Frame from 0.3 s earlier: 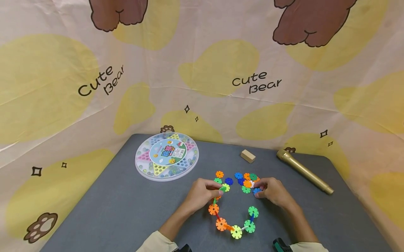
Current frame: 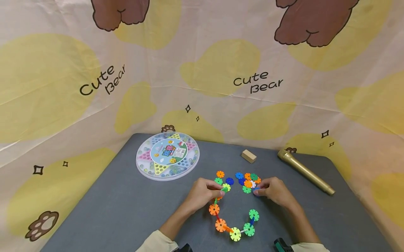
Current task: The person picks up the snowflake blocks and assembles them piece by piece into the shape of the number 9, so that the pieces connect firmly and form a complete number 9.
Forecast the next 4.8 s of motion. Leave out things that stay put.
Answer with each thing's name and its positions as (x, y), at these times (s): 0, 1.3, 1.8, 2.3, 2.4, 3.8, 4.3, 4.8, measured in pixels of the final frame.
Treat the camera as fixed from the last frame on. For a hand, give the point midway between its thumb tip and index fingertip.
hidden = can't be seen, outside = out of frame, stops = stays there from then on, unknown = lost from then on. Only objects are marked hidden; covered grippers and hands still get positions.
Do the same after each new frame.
multicolored snowflake block chain: (221, 225) (219, 227) (218, 227) (217, 230) (215, 229) (228, 238) (227, 238) (225, 234)
green snowflake block: (225, 190) (227, 192) (227, 193) (228, 196) (227, 196) (226, 198) (224, 199) (222, 196)
light blue snowflake block: (256, 190) (234, 191) (235, 192) (234, 195) (234, 194) (232, 195) (229, 195) (227, 191)
right hand: (253, 193) (233, 189) (232, 190) (231, 191) (231, 191) (229, 192) (235, 187) (248, 182)

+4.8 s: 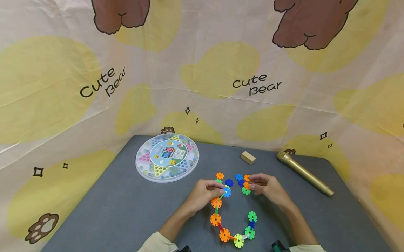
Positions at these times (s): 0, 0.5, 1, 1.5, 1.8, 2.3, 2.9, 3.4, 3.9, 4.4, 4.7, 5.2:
multicolored snowflake block chain: (225, 235) (224, 237) (226, 238) (228, 239) (231, 239) (232, 239) (230, 238) (234, 237) (232, 240) (232, 240) (236, 240) (237, 240)
orange snowflake block: (247, 185) (248, 186) (252, 192) (249, 193) (242, 192) (236, 194) (233, 192) stops
right hand: (247, 183) (244, 187) (248, 193) (246, 195) (240, 192) (234, 195) (231, 195) stops

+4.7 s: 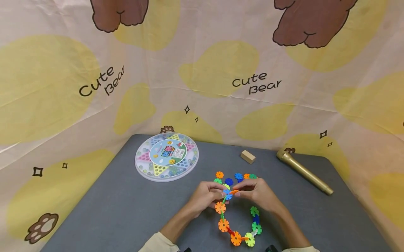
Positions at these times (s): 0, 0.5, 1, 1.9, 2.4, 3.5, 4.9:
light blue snowflake block: (228, 194) (224, 194) hidden hidden hidden hidden (221, 202)
orange snowflake block: (234, 192) (231, 193) (228, 192) (227, 191) (226, 190) (226, 190) (227, 195)
teal green snowflake block: (252, 176) (252, 176) (252, 176) (252, 176) (253, 176) (236, 187) (231, 194)
right hand: (231, 193) (229, 194) (240, 185) (254, 177) (251, 177) (234, 186) (229, 191)

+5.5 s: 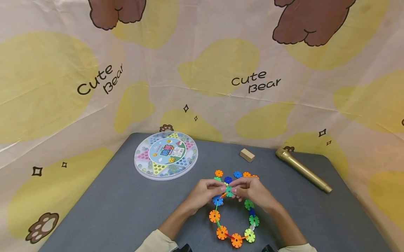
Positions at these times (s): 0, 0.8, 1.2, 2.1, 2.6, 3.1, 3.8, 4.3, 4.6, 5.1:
multicolored snowflake block chain: (237, 240) (238, 241) (239, 243) (241, 242) (241, 241) (243, 239) (243, 238) (242, 240) (245, 239) (247, 237)
green snowflake block: (245, 188) (245, 188) (245, 188) (247, 191) (239, 190) (234, 191) (231, 190) stops
right hand: (229, 189) (242, 182) (242, 187) (243, 193) (237, 191) (232, 193) (229, 192) (229, 192) (233, 193) (239, 198)

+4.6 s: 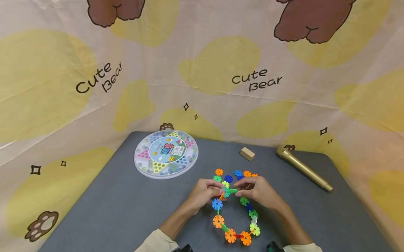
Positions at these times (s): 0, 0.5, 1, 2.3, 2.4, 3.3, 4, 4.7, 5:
multicolored snowflake block chain: (246, 238) (247, 236) (247, 231) (246, 230) (245, 231) (224, 226) (215, 229) (213, 234) (214, 235)
light blue snowflake block: (217, 204) (217, 206) (215, 204) (215, 203) (214, 204) (211, 186) (206, 187) (204, 189) (205, 191)
orange snowflake block: (222, 198) (220, 199) (218, 197) (218, 196) (219, 197) (218, 184) (213, 187) (212, 189) (213, 191)
teal green snowflake block: (226, 193) (225, 193) (224, 192) (224, 191) (224, 192) (225, 184) (221, 186) (220, 189) (220, 191)
right hand: (233, 192) (239, 197) (238, 195) (232, 192) (232, 193) (228, 193) (247, 179) (252, 176) (252, 178)

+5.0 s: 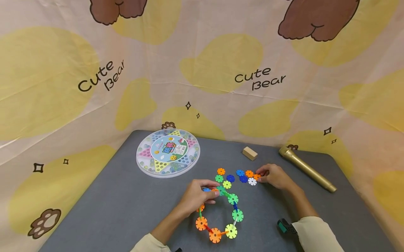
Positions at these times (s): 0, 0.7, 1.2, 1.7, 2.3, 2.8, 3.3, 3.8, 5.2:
multicolored snowflake block chain: (215, 235) (217, 236) (218, 237) (218, 238) (218, 237) (217, 236) (216, 236) (214, 238) (233, 248)
light blue snowflake block: (206, 190) (208, 191) (210, 192) (211, 192) (211, 191) (210, 191) (210, 190) hidden (211, 211)
teal green snowflake block: (222, 190) (223, 191) (224, 192) (226, 193) (226, 192) (226, 192) (225, 191) (225, 193) (224, 204)
green snowflake block: (228, 195) (229, 196) (230, 197) (232, 197) (232, 196) (231, 196) (231, 196) (231, 197) (230, 204)
orange snowflake block: (257, 177) (259, 180) (247, 185) (235, 190) (233, 189) (233, 188) (232, 189) (231, 190) (230, 195)
left hand: (219, 190) (220, 191) (221, 192) (223, 192) (223, 191) (222, 190) (222, 191) (222, 192) (229, 198)
right hand: (255, 178) (256, 182) (246, 187) (234, 192) (232, 192) (233, 191) (231, 192) (230, 194) (235, 190)

